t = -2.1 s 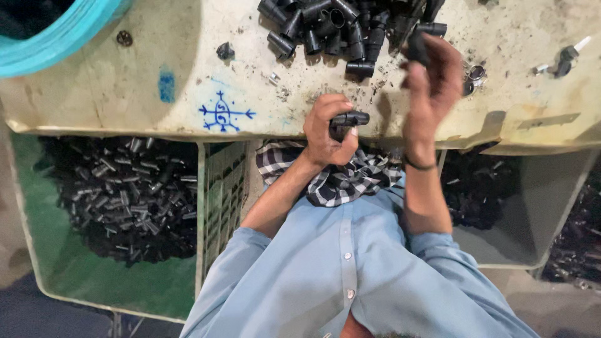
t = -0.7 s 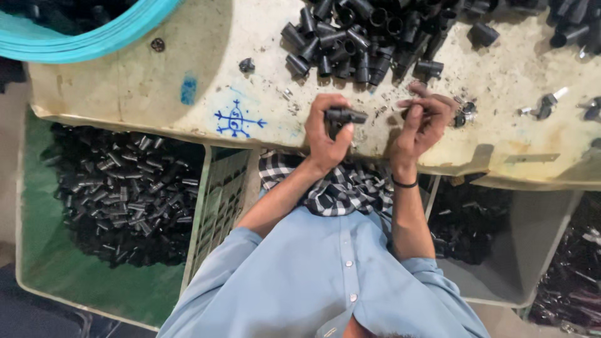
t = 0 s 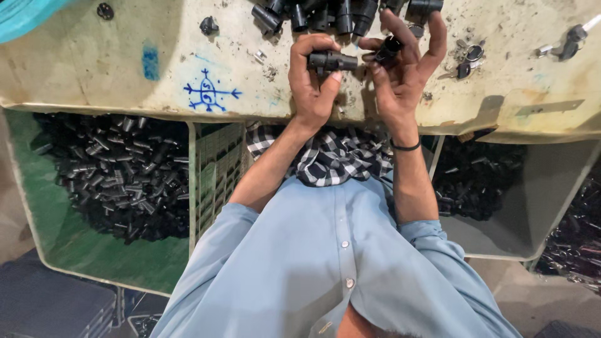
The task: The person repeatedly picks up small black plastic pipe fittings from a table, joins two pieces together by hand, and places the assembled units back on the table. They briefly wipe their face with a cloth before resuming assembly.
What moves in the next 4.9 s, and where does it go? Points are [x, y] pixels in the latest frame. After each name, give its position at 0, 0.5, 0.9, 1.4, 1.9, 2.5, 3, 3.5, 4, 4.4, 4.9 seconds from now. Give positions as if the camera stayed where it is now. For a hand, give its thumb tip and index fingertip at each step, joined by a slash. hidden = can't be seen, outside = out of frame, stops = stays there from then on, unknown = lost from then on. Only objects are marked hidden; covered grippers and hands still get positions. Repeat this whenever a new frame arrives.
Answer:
black plastic pipe fitting: [331, 62] [326, 59] [322, 58] [336, 61] [297, 65] [308, 61] [320, 63] [297, 60] [297, 59] [296, 59] [307, 59]
black plastic pipe fitting: [388, 50] [365, 60] [356, 67] [361, 65] [329, 59] [338, 59] [342, 65] [323, 56] [322, 55] [320, 55] [330, 59]
black plastic pipe fitting: hidden hidden hidden hidden hidden [384, 56] [373, 70] [350, 52] [350, 52] [348, 51] [353, 61]
black plastic pipe fitting: hidden hidden hidden hidden hidden hidden hidden hidden [381, 22] [396, 26] [381, 64]
left hand: [336, 73]/[327, 42] [329, 70]/[320, 41] [329, 70]/[323, 42] [362, 77]/[339, 47] [324, 65]/[294, 45] [338, 66]/[308, 40] [355, 83]/[324, 44] [341, 65]/[285, 28] [339, 65]/[289, 26] [337, 63]/[285, 24] [348, 71]/[300, 25]
right hand: [375, 64]/[431, 23] [365, 72]/[376, 44] [352, 75]/[360, 50] [372, 59]/[369, 60] [351, 58]/[351, 16] [389, 68]/[397, 46] [381, 74]/[399, 42] [380, 43]/[386, 13] [377, 44]/[387, 25] [379, 51]/[385, 35] [398, 64]/[387, 47]

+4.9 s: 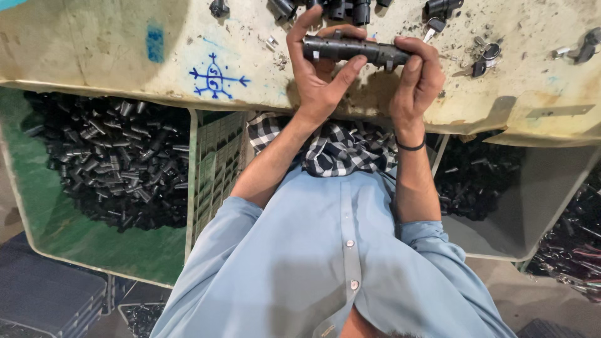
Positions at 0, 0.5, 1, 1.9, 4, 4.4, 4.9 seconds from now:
black plastic pipe fitting: [321, 48] [332, 52] [246, 97] hidden hidden hidden hidden
black plastic pipe fitting: [346, 50] [357, 54] [272, 98] hidden hidden hidden hidden
black plastic pipe fitting: [369, 53] [379, 57] [295, 101] hidden hidden hidden hidden
black plastic pipe fitting: [395, 57] [405, 60] [319, 106] hidden hidden hidden hidden
black plastic pipe fitting: hidden hidden hidden hidden [294, 41] [338, 43] [340, 45]
left hand: [362, 63]/[317, 11] [375, 75]/[332, 14] [295, 111]/[234, 64] [289, 13]/outside [313, 42]/[301, 31] [342, 56]/[332, 38] [345, 60]/[336, 37]
right hand: [414, 58]/[403, 41] [428, 57]/[407, 45] [322, 118]/[318, 91] [352, 1]/outside [356, 52]/[361, 42] [396, 48]/[398, 40] [386, 54]/[392, 28]

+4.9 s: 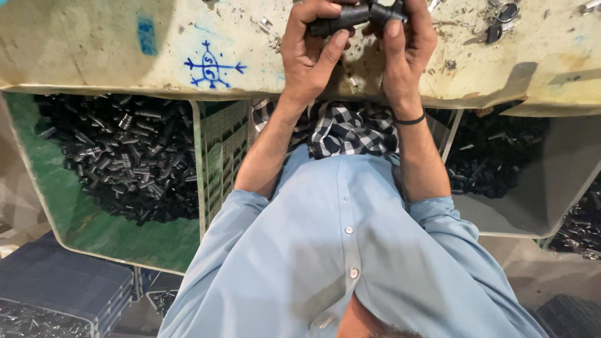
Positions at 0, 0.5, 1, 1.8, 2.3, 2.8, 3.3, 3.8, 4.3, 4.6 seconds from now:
black plastic pipe fitting: [338, 20] [335, 21] [338, 21] [311, 35] [294, 29] [315, 32] [326, 40] [210, 47] [289, 33] [286, 28]
black plastic pipe fitting: [388, 14] [401, 21] [392, 8] [349, 25] [331, 17] [345, 29] [353, 40] [236, 25] [320, 24] [316, 21]
black plastic pipe fitting: hidden hidden hidden outside outside [375, 29] [383, 42] [264, 6] [352, 18] [347, 17]
black plastic pipe fitting: hidden hidden hidden hidden hidden hidden hidden [321, 13] [397, 10] [386, 12]
left hand: [345, 36]/[333, 12] [343, 36]/[331, 13] [344, 36]/[333, 14] [344, 41]/[321, 19] [324, 32]/[299, 10] [350, 42]/[328, 15] [369, 59]/[340, 4] [260, 39]/[195, 14] [330, 40]/[286, 2] [331, 35]/outside
right hand: [389, 26]/outside [420, 27]/outside [376, 33]/outside [386, 27]/outside [371, 12]/outside [397, 24]/[390, 11] [413, 28]/[403, 1] [347, 42]/[318, 17] [399, 27]/outside [391, 28]/[405, 2]

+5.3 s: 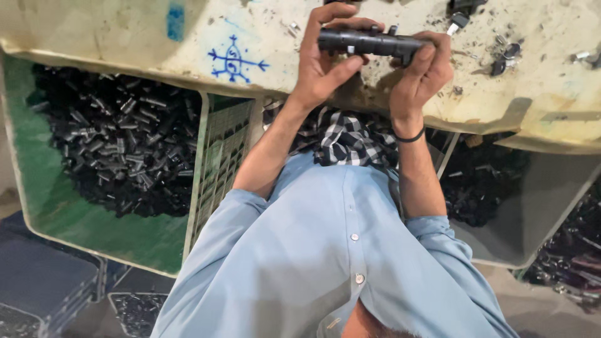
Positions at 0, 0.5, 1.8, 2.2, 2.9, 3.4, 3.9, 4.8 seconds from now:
black plastic pipe fitting: [333, 40] [198, 102] hidden hidden hidden hidden hidden hidden
black plastic pipe fitting: [360, 43] [226, 99] hidden hidden hidden hidden hidden hidden
black plastic pipe fitting: [383, 45] [250, 96] hidden hidden hidden hidden hidden hidden
black plastic pipe fitting: [409, 49] [273, 92] hidden hidden hidden hidden hidden hidden
black plastic pipe fitting: hidden hidden outside [394, 27] [396, 33] [377, 35] [387, 40] [370, 36]
black plastic pipe fitting: hidden hidden [411, 17] [451, 28] [433, 29] [408, 48] [405, 51] [402, 53]
left hand: [358, 62]/[348, 13] [212, 102]/[201, 89] outside [392, 40]/[399, 7] [387, 46]/[404, 5] [387, 61]/[403, 6] [386, 65]/[402, 1] [398, 64]/[404, 33]
right hand: [429, 48]/[418, 38] [274, 110]/[268, 73] [405, 35]/outside [446, 48]/[500, 7] [413, 47]/[457, 13] [399, 48]/[414, 38] [420, 44]/[411, 50] [424, 43]/[424, 27]

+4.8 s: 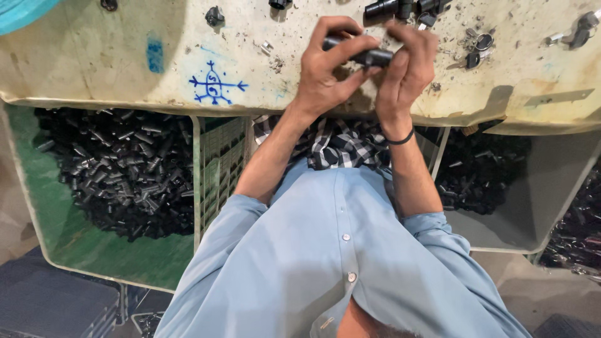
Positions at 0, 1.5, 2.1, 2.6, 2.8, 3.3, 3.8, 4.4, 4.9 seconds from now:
black-and-white checkered cloth: [338, 144] [338, 144] [338, 144] [338, 144] [338, 144] [338, 144] [338, 144] [338, 144] [314, 147]
black plastic pipe fitting: [340, 46] [340, 44] [313, 35] [320, 37] [322, 38] [335, 43] [318, 45] hidden hidden
black plastic pipe fitting: [375, 57] [365, 52] [338, 32] [346, 36] [348, 38] [360, 48] [343, 52] hidden hidden
black plastic pipe fitting: [380, 10] [392, 57] [367, 26] [374, 33] [377, 35] [381, 52] [365, 61] hidden hidden
black plastic pipe fitting: [404, 8] [404, 8] [395, 12] [405, 32] [408, 42] [404, 55] [394, 69] hidden hidden
left hand: [373, 69]/[371, 39] [377, 69]/[372, 37] [357, 46]/[340, 18] [364, 50]/[351, 24] [366, 52]/[356, 25] [373, 65]/[368, 35] [348, 61]/[338, 41] [107, 193]/[97, 198] [218, 114]/[213, 112]
right hand: [396, 45]/[394, 29] [420, 47]/[404, 43] [381, 37]/[383, 13] [419, 51]/[423, 33] [425, 50]/[419, 36] [422, 46]/[408, 36] [384, 64]/[400, 47] [183, 214]/[133, 206] [289, 155]/[295, 141]

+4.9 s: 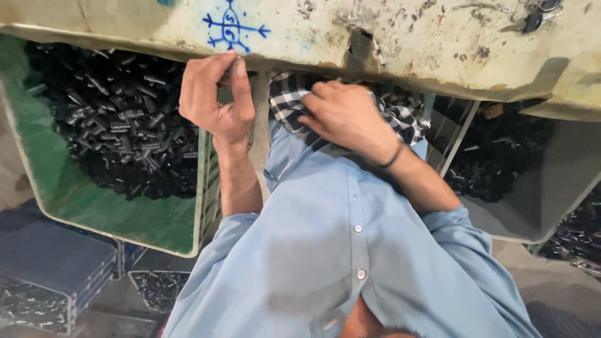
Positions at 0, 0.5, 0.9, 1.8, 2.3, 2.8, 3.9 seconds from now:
black-and-white checkered cloth: [333, 113] [329, 142] [379, 190] [370, 186] [348, 101] [351, 109] [351, 109]
left hand: [236, 60]/[231, 56] [225, 64]/[221, 61] [241, 51]/[235, 47] [259, 55]/[255, 53] [271, 73]/[268, 67] outside [377, 1]/outside
right hand: [306, 120]/[314, 104] [363, 156]/[352, 147] [563, 285]/[516, 313] [540, 292]/[486, 261] [322, 138]/[310, 115] outside outside

